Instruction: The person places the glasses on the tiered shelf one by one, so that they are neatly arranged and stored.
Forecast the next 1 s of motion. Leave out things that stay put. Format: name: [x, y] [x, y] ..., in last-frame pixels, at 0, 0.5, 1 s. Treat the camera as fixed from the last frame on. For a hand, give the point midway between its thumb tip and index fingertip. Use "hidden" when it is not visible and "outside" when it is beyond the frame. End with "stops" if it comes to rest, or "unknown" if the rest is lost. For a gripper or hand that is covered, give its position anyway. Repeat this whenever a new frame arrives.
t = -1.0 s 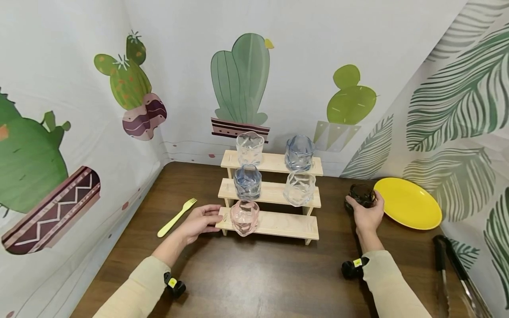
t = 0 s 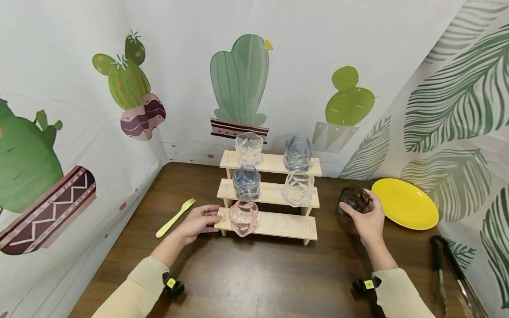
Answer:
dark smoky gray glass: [355, 201] [338, 217] [316, 226]
right hand: [354, 197] [339, 213] [314, 223]

